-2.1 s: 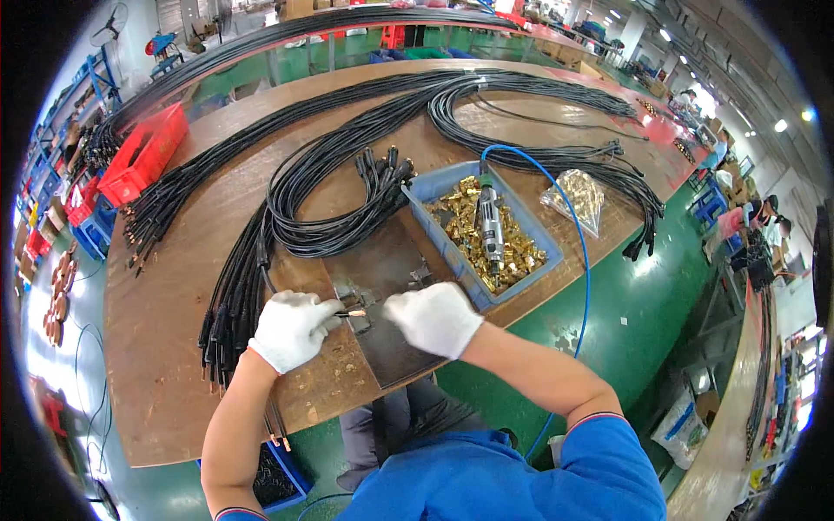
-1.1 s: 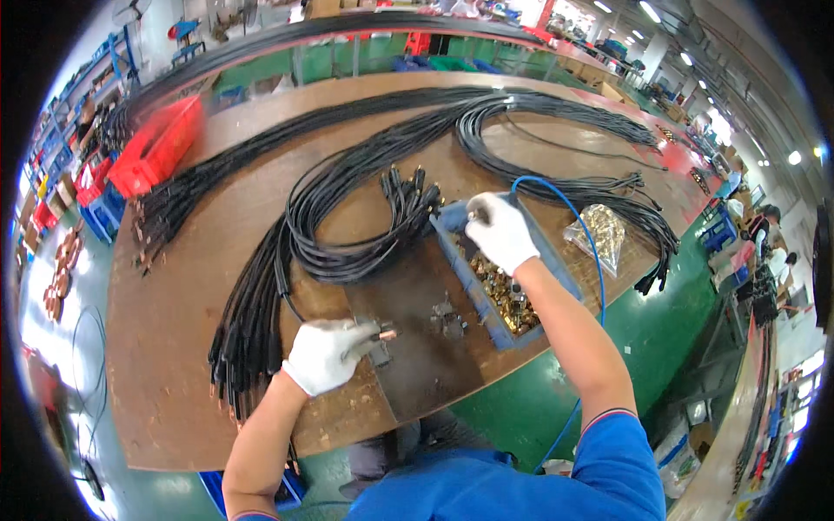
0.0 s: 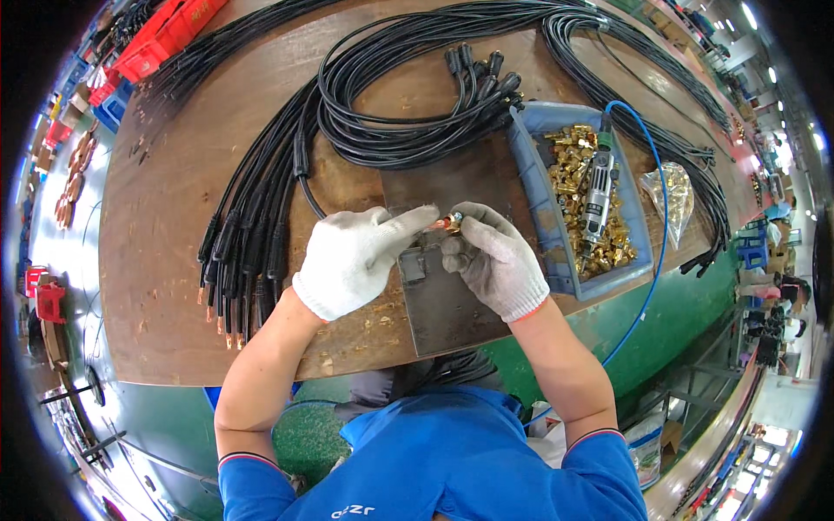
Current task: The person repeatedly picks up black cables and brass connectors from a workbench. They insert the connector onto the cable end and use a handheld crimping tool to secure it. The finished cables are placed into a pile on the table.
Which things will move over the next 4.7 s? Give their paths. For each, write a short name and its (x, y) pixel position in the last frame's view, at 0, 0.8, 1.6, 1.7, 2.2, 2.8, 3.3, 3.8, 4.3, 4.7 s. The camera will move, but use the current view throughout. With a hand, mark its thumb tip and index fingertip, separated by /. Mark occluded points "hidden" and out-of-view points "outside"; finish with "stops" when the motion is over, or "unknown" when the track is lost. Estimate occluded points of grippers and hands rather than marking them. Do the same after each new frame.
pneumatic screwdriver with blue hose: (599, 189) (599, 189) (599, 189) (599, 189) (599, 189) (599, 189) (602, 172) (632, 173) (546, 173) (485, 174)
black cable with plug sleeve: (305, 186) (299, 186) (288, 189) stops
brass connector: (451, 223) (446, 229) (417, 226) (417, 227) (407, 237) (408, 237) (409, 238) (415, 234) stops
left hand: (398, 242)/(430, 212) (390, 250)/(428, 218) (386, 243)/(387, 229) (386, 245)/(386, 231) (391, 249)/(390, 236) (388, 252)/(388, 239) (383, 248)/(383, 241) (390, 244)/(389, 234) stops
right hand: (471, 220)/(457, 210) (463, 226)/(455, 218) (429, 231)/(423, 219) (428, 232)/(422, 220) (422, 240)/(418, 224) (418, 235)/(416, 223) (581, 180)/(617, 153) (616, 169)/(625, 155) (537, 154)/(530, 119) (449, 171)/(453, 137)

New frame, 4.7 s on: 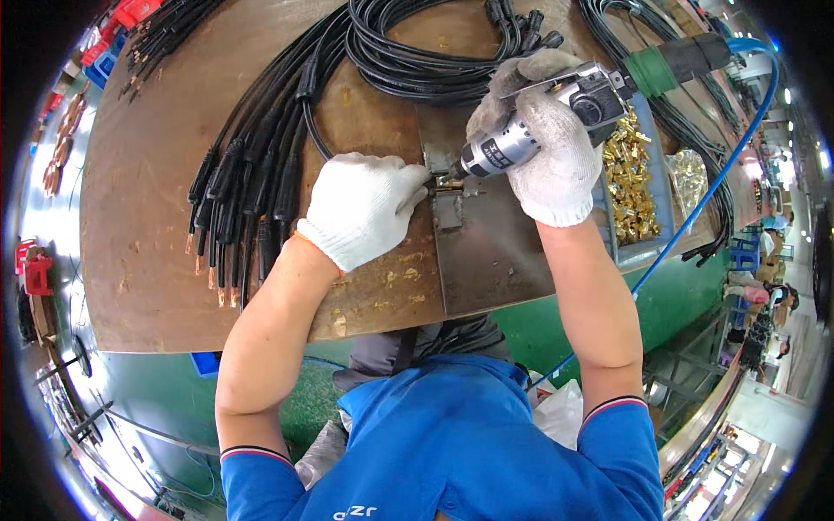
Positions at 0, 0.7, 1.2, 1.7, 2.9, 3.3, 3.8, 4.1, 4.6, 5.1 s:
pneumatic screwdriver with blue hose: (573, 111) (536, 112) (528, 96) (652, 127) (632, 158) stops
black cable with plug sleeve: (308, 115) (307, 115) (305, 115) (309, 107) (349, 102) (366, 63) (421, 109) (437, 166) (446, 171) (420, 175)
brass connector: (447, 182) (442, 182) (443, 183) (434, 174) hidden hidden (540, 142) (501, 186) (501, 189) (481, 195)
left hand: (417, 191)/(416, 180) (416, 193)/(412, 183) (410, 189)/(410, 176) (410, 179)/(417, 162) (420, 173)/(436, 146) (342, 113)/(361, 50) (377, 121)/(405, 81) (414, 187)/(444, 137) (417, 190)/(457, 135) (401, 196)/(428, 144)
right hand: (523, 104)/(529, 70) (437, 155)/(454, 122) (439, 113)/(444, 89) (644, 90)/(640, 98) (462, 147)/(455, 149) (572, 110)/(551, 114) (556, 150)/(534, 139) (506, 209)/(506, 175) (504, 215)/(517, 190) (486, 229)/(501, 200)

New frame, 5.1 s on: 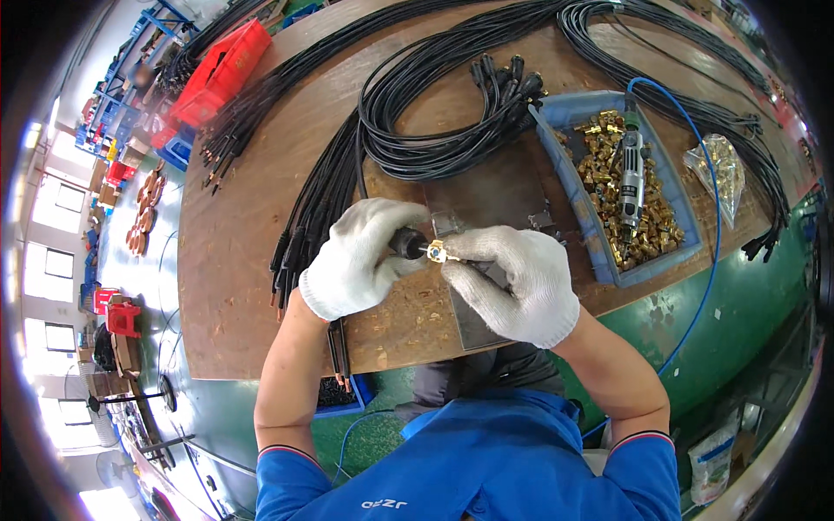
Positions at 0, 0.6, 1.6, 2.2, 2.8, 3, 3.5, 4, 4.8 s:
black cable with plug sleeve: (405, 242) (421, 243) (408, 144) (406, 139) (403, 149) (397, 202) (511, 103) (502, 114) hidden
brass connector: (438, 250) (446, 243) hidden hidden hidden (445, 207) (555, 83) hidden hidden
black cable with plug sleeve: hidden hidden hidden hidden hidden hidden (327, 313) (333, 314) (378, 253)
left hand: (410, 258)/(416, 217) (426, 255)/(431, 225) (347, 137)/(393, 136) (440, 141)/(448, 146) (434, 149)/(450, 148) (358, 161)/(404, 177) (380, 229)/(409, 230) (354, 339)/(340, 340) (422, 349)/(442, 327)
right hand: (450, 274)/(450, 250) (457, 259)/(461, 241) (455, 131)/(444, 141) (427, 136)/(420, 157) (429, 148)/(423, 146) (504, 145)/(473, 157) (533, 120)/(523, 111) (402, 375)/(399, 363) (423, 363)/(436, 384)

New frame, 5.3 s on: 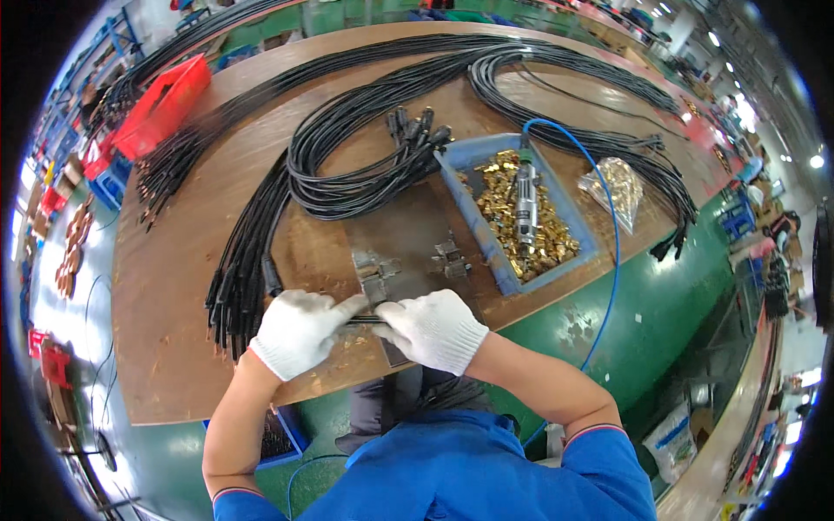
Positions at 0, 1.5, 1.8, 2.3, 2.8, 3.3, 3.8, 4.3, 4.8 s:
brass connector: hidden hidden hidden (433, 223) (399, 258) (393, 262) (397, 265) (383, 273) (371, 270)
left hand: (334, 329)/(357, 299) (340, 302)/(345, 287) (348, 294)/(355, 275) (351, 295)/(366, 266) (356, 288)/(371, 255) (355, 290)/(372, 258) (352, 295)/(376, 260) (359, 293)/(366, 272) (353, 285)/(352, 273)
right hand: (379, 331)/(393, 321) (480, 179)/(483, 180) (479, 169)/(481, 163) (438, 225)/(432, 213) (410, 252)/(396, 247) (404, 252)/(389, 252) (405, 256)/(395, 256) (391, 268)/(385, 266) (380, 268)/(376, 259)

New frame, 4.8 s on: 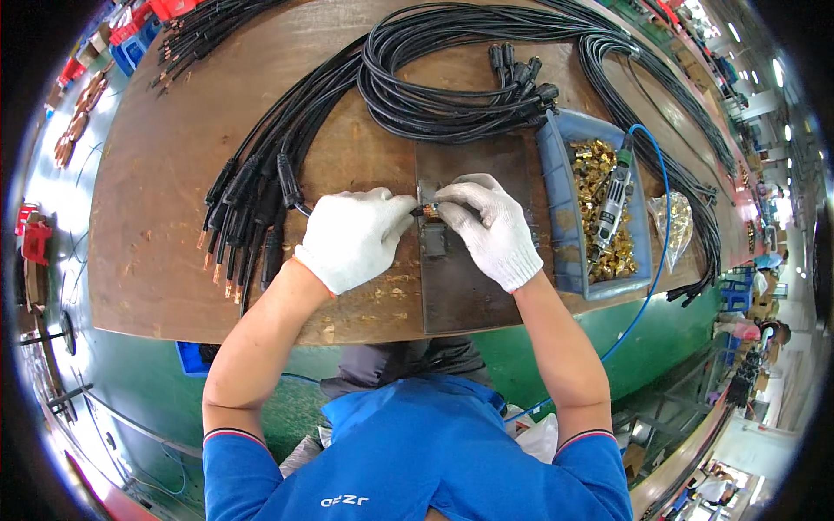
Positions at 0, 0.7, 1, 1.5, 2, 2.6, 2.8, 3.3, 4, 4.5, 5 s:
pneumatic screwdriver with blue hose: (614, 202) (614, 202) (614, 202) (624, 188) (659, 216) (544, 145) (532, 147) (510, 151) (596, 158) (625, 189) (613, 203)
black cable with plug sleeve: (289, 182) (290, 184) (293, 183) (295, 182) (299, 180) (291, 182) (291, 182) (289, 183) (290, 181) (297, 182) (310, 187)
brass connector: (431, 211) (429, 215) (430, 214) (441, 214) (444, 213) (439, 215) (440, 214) (433, 215) (437, 213) (460, 222) (475, 211)
left hand: (405, 222)/(407, 207) (403, 223)/(407, 214) (407, 223)/(412, 212) (414, 223)/(415, 209) (413, 221)/(415, 208) (409, 219)/(409, 209) (409, 221)/(411, 210) (407, 223)/(409, 211) (406, 220)/(407, 208) (427, 231)/(430, 215) (442, 225)/(443, 206)
right hand: (443, 212)/(441, 200) (443, 217)/(442, 203) (443, 217)/(443, 201) (611, 194)/(635, 175) (661, 196)/(658, 180) (497, 140)/(506, 111) (488, 148)/(492, 115) (425, 176)/(448, 149) (543, 152)/(533, 136) (613, 159)/(621, 164) (524, 195)/(511, 180)

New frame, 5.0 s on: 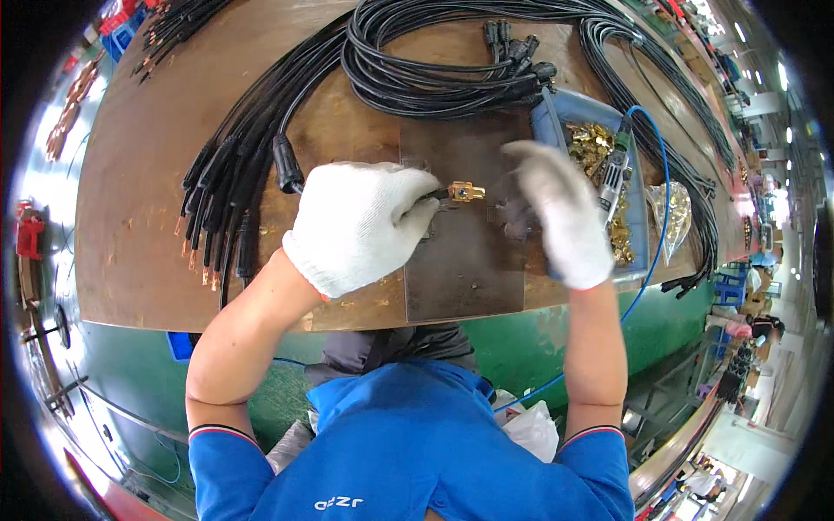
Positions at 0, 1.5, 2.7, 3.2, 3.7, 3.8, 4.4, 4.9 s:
black cable with plug sleeve: (287, 164) (382, 227) (397, 245) (411, 237) (422, 118) (400, 112) (411, 72) (391, 85)
brass connector: (465, 191) (469, 225) (442, 252) (442, 241) hidden hidden hidden hidden
left hand: (429, 206)/(431, 185) (368, 248)/(382, 200) (391, 265)/(399, 220) (412, 265)/(416, 209) (402, 135)/(400, 121) (362, 25)/(424, 47) (450, 99)/(456, 105) (425, 83)/(438, 93)
right hand: (519, 176)/(506, 160) (478, 234)/(467, 211) (456, 269)/(455, 249) (454, 243)/(450, 228) (478, 111)/(447, 118) (451, 104)/(413, 119) (459, 77)/(425, 87) (439, 81)/(412, 85)

